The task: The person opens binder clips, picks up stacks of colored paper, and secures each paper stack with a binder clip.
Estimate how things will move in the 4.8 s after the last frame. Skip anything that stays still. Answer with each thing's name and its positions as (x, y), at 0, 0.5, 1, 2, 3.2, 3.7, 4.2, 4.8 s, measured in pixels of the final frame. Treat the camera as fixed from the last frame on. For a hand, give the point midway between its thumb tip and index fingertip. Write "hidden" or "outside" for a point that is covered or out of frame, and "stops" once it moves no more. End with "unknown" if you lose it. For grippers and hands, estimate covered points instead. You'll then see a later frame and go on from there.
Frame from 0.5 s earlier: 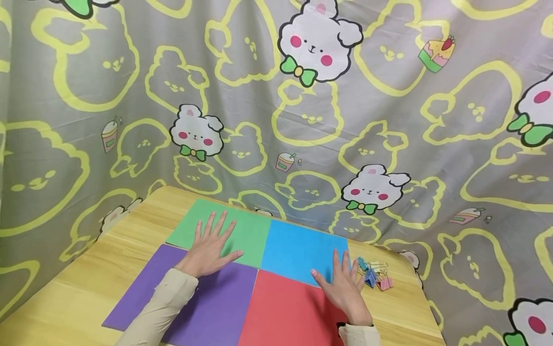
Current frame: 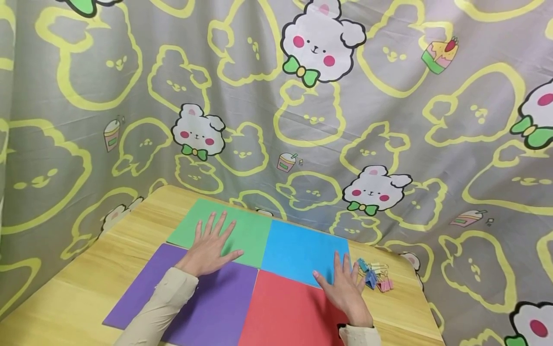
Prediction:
left hand: (237, 238) (236, 239) (231, 235) (181, 227) (186, 233) (185, 231) stops
right hand: (326, 263) (329, 264) (352, 265) (384, 262) (363, 266) (366, 266) (371, 264) (373, 265)

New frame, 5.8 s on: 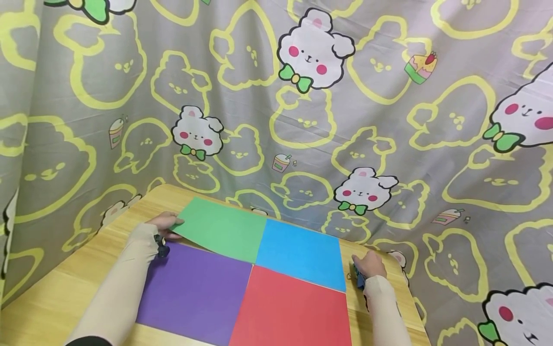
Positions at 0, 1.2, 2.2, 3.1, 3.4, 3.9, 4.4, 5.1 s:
green paper stack: (221, 230) (223, 224) (226, 219) (241, 225) (246, 225) (248, 227) (251, 226) (256, 229)
light blue binder clip: hidden hidden (355, 253) (340, 253) (339, 253) (334, 253) stops
left hand: (180, 222) (181, 221) (183, 217) (197, 222) (201, 220) (203, 221) (206, 221) (211, 222)
right hand: (360, 264) (361, 264) (363, 253) (348, 256) (347, 256) (343, 257) stops

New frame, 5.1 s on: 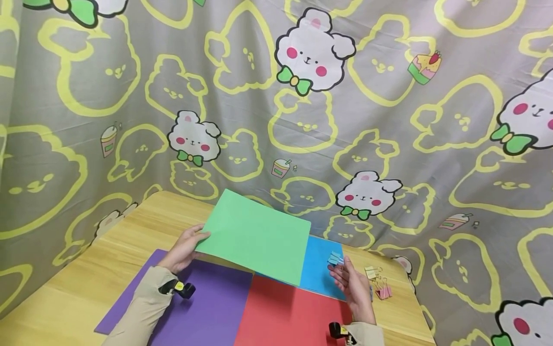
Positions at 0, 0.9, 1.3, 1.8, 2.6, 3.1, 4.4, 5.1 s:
green paper stack: (256, 236) (259, 240) (260, 242) (261, 243) stops
light blue binder clip: (334, 259) (331, 258) (329, 258) (327, 259) (325, 258) (323, 258) stops
right hand: (343, 262) (339, 262) (337, 262) (334, 263) (332, 261) (332, 262) (327, 261) (327, 261)

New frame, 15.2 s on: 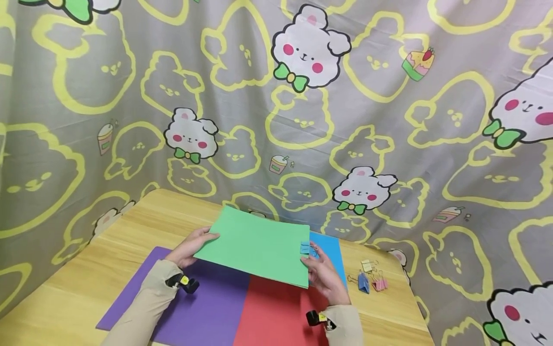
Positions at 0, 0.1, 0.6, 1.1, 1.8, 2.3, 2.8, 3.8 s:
green paper stack: (257, 246) (253, 242) (235, 229) (218, 230) (209, 233) stops
light blue binder clip: (305, 248) (302, 244) (280, 228) (261, 228) (250, 230) stops
left hand: (219, 233) (216, 229) (199, 216) (181, 215) (170, 219) (168, 215) (172, 213) (153, 227)
right hand: (306, 251) (303, 246) (280, 229) (260, 230) (251, 233) (254, 231) (260, 232) (316, 246)

